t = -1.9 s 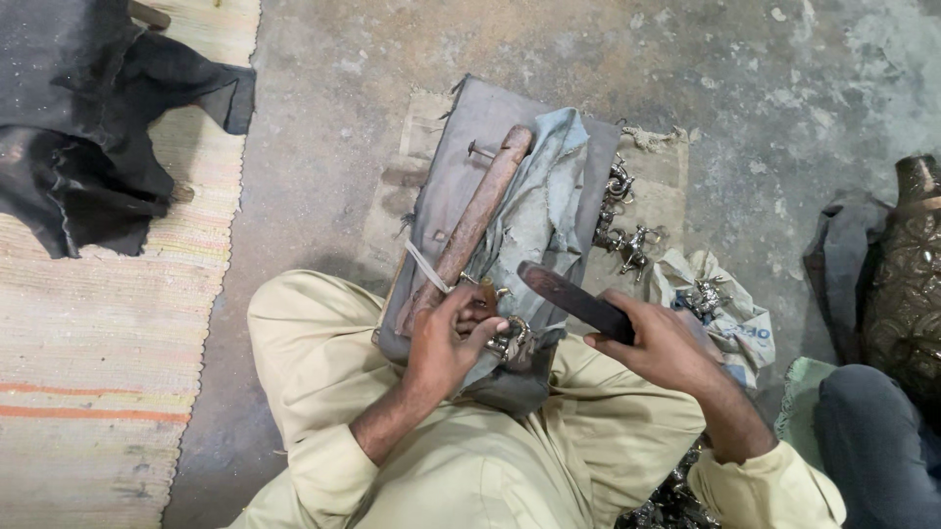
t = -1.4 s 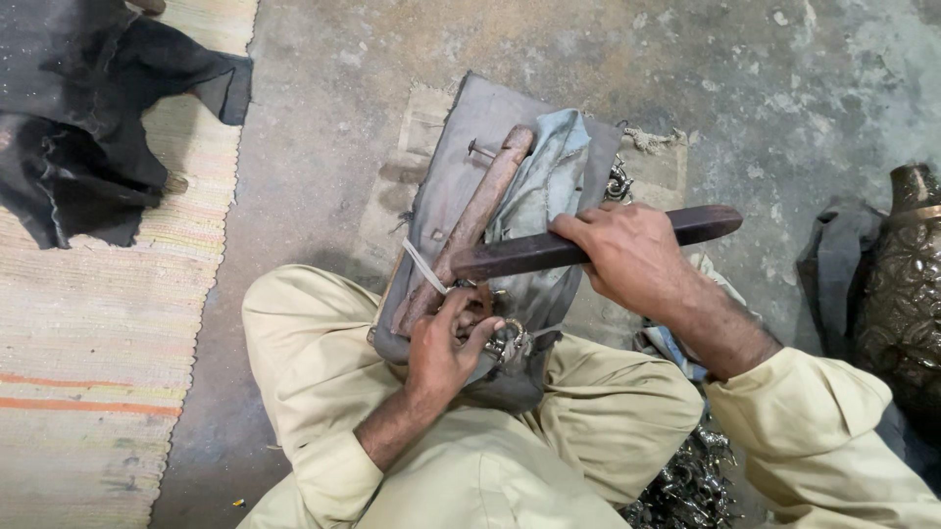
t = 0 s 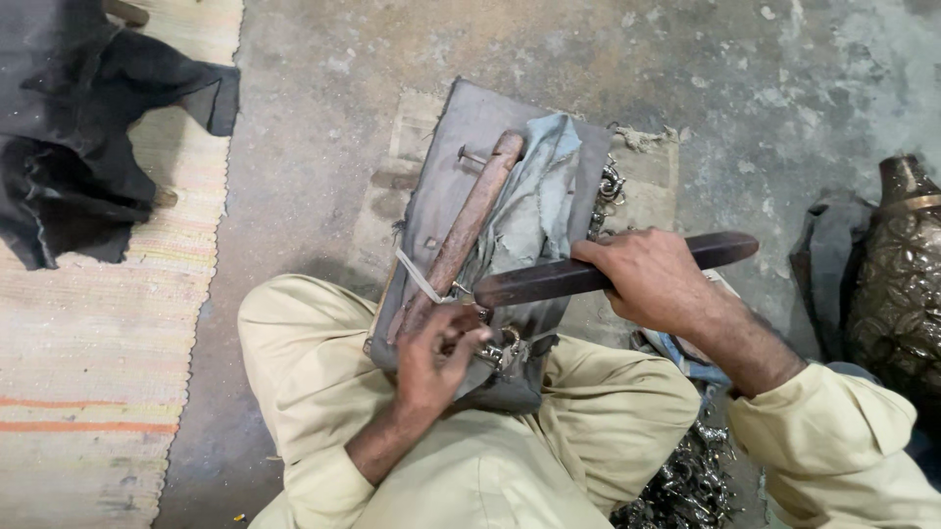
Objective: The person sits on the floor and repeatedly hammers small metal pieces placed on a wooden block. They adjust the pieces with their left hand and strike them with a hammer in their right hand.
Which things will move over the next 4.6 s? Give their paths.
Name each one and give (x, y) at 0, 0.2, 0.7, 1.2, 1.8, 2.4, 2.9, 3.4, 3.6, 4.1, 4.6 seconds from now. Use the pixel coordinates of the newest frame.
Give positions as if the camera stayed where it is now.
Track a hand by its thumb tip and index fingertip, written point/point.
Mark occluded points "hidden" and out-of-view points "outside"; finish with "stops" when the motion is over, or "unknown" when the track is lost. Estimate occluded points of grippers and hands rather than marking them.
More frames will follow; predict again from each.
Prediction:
dark wooden mallet bar: (615, 269) (594, 273) (576, 269) (596, 255) (599, 230) (616, 261) (587, 271) (598, 240) (621, 223) (596, 231) (578, 200)
small brown chisel: (466, 313) (452, 298) (483, 301) (486, 297) (488, 302) (489, 306) (476, 305) (475, 305) (478, 305) stops
left hand: (483, 328)/(475, 307) (469, 316)/(459, 287) (490, 323)/(483, 290) (493, 319)/(479, 294) (493, 325)/(483, 297) (498, 327)/(493, 294) (494, 325)/(480, 300) (495, 323)/(477, 303) (498, 324)/(480, 299) (501, 326)/(484, 306) (501, 326)/(486, 296)
right hand: (619, 283)/(590, 259) (598, 295)/(588, 262) (577, 285)/(583, 260) (600, 267)/(591, 246) (590, 258)/(603, 233) (628, 270)/(616, 247) (598, 295)/(591, 265) (592, 258)/(569, 232) (601, 231)/(576, 217) (601, 249)/(579, 221) (594, 234)/(591, 200)

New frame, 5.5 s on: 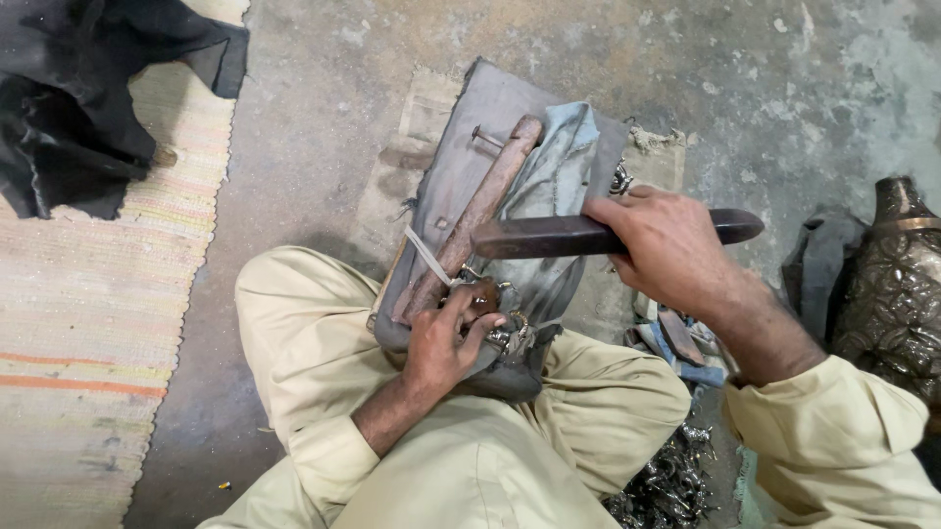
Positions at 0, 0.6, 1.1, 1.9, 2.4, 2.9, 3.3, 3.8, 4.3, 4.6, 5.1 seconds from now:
dark wooden mallet bar: (615, 234) (605, 273) (564, 386) (555, 298) (562, 292) (559, 284) (556, 291) (591, 325) (606, 298) stops
small brown chisel: (484, 297) (421, 260) (435, 251) (404, 278) (438, 285) (440, 226) (410, 209) (522, 258) (527, 272) stops
silver animal figurine: (503, 332) (503, 332) (503, 332) (496, 305) (506, 289) (505, 280) (497, 280) (498, 302) stops
left hand: (498, 318)/(486, 287) (437, 284)/(431, 260) (447, 282)/(445, 256) (406, 305)/(407, 277) (438, 310)/(434, 274) (445, 250)/(451, 229) (412, 234)/(412, 207) (506, 284)/(528, 243) (505, 289)/(531, 263) stops
right hand: (613, 252)/(592, 220) (599, 308)/(609, 292) (541, 377)/(544, 374) (513, 309)/(532, 294) (527, 293)/(544, 278) (523, 287)/(540, 271) (522, 293)/(533, 286) (570, 334)/(569, 325) (613, 328)/(622, 287) (613, 330)/(620, 296) (618, 330)/(625, 295)

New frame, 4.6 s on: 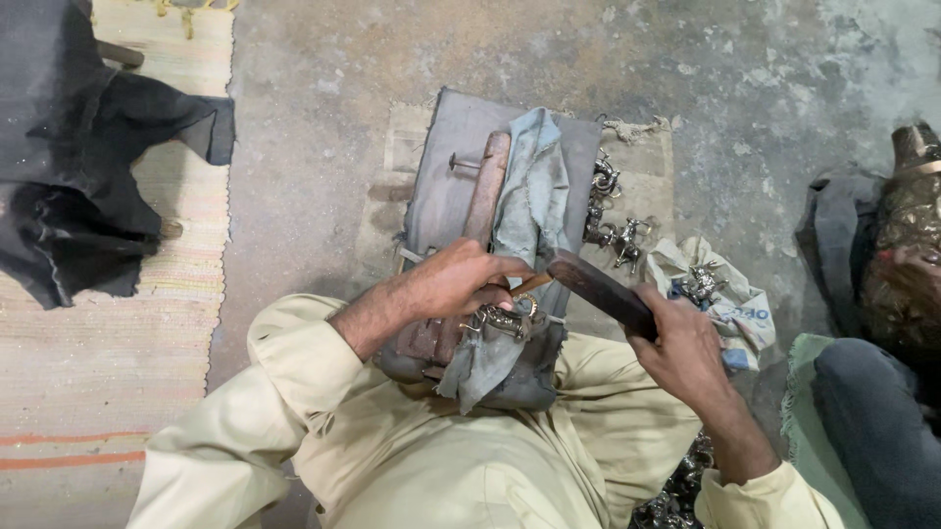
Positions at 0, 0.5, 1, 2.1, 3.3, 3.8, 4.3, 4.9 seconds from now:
dark wooden mallet bar: (615, 300) (616, 299) (627, 302) (664, 278) (627, 273) (628, 285) (615, 300) (611, 315)
small brown chisel: (529, 284) (526, 283) (520, 285) (516, 301) (524, 280) (521, 285) (498, 283) (524, 285)
left hand: (511, 308)/(531, 274) (510, 306)/(527, 270) (506, 307)/(520, 276) (499, 316)/(515, 286) (506, 301)/(520, 271) (510, 308)/(515, 275) (494, 305)/(501, 273) (510, 308)/(518, 279)
right hand: (630, 325)/(632, 290) (635, 325)/(636, 288) (637, 321)/(636, 279) (652, 303)/(673, 283) (639, 303)/(647, 275) (636, 311)/(642, 279) (606, 327)/(623, 305) (610, 331)/(627, 298)

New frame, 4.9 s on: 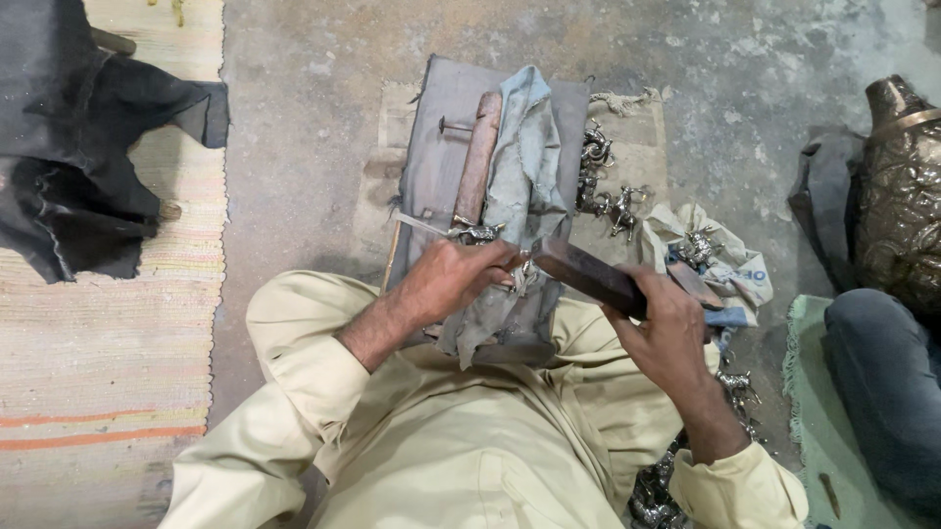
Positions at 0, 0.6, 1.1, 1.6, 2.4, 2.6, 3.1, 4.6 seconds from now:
dark wooden mallet bar: (606, 285) (641, 280) (645, 281) (651, 281) (635, 286) (638, 289) (651, 331) (607, 278)
small brown chisel: (519, 259) (520, 252) (515, 254) (520, 246) (518, 262) (519, 261) (518, 275) (487, 233)
left hand: (506, 282)/(513, 253) (512, 273)/(517, 246) (507, 273)/(519, 251) (504, 261)/(521, 236) (495, 268)/(516, 255) (485, 266)/(515, 254) (485, 277)/(513, 265) (490, 252)/(493, 225)
right hand: (604, 301)/(620, 268) (650, 302)/(649, 258) (654, 303)/(646, 261) (655, 298)/(650, 262) (641, 293)/(651, 270) (644, 298)/(656, 272) (636, 295)/(665, 290) (610, 300)/(621, 270)

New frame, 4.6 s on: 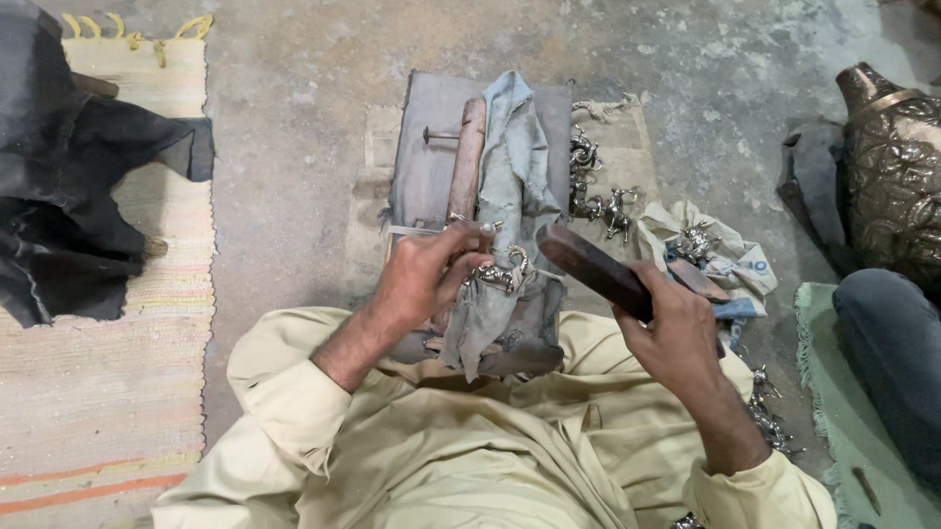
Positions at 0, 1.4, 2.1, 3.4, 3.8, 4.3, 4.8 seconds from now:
dark wooden mallet bar: (610, 281) (630, 288) (658, 324) (619, 247) (639, 226) (610, 209) (581, 194)
small brown chisel: (484, 244) (492, 273) (492, 282) (484, 262) (479, 269) (473, 277) (473, 288)
left hand: (488, 263)/(488, 235) (485, 279)/(492, 259) (486, 289)/(490, 269) (490, 275)/(479, 256) (490, 286)/(479, 273) (489, 288)/(473, 277) (496, 293)/(474, 284)
right hand: (616, 303)/(624, 271) (631, 282)/(642, 254) (639, 261)/(681, 264) (626, 259)/(619, 220) (620, 228)/(591, 211) (604, 215)/(582, 195) (590, 206)/(567, 172)

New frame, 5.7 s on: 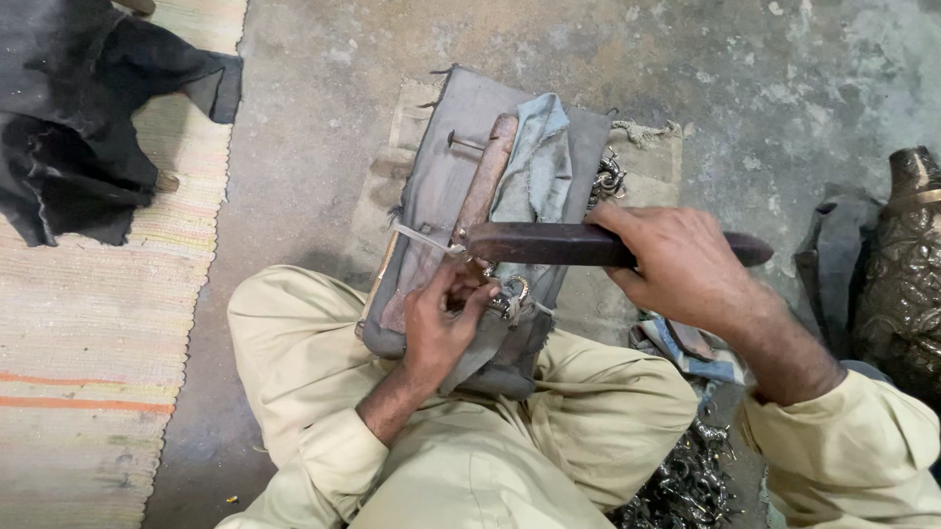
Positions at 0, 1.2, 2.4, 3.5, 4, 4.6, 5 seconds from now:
dark wooden mallet bar: (610, 245) (595, 190) (622, 223) (616, 220) (601, 260) (635, 249) (657, 244)
small brown chisel: (472, 275) (482, 275) (484, 278) (492, 285) (473, 276) (486, 275) hidden
left hand: (492, 287)/(476, 267) (499, 289)/(481, 269) (503, 289)/(487, 270) (501, 296)/(494, 274) (484, 288)/(477, 264) (497, 288)/(490, 270) (501, 285)/(490, 265)
right hand: (616, 268)/(597, 229) (608, 215)/(598, 184) (623, 241)/(609, 206) (626, 239)/(624, 204) (607, 289)/(603, 249) (636, 261)/(615, 225) (646, 248)/(625, 226)

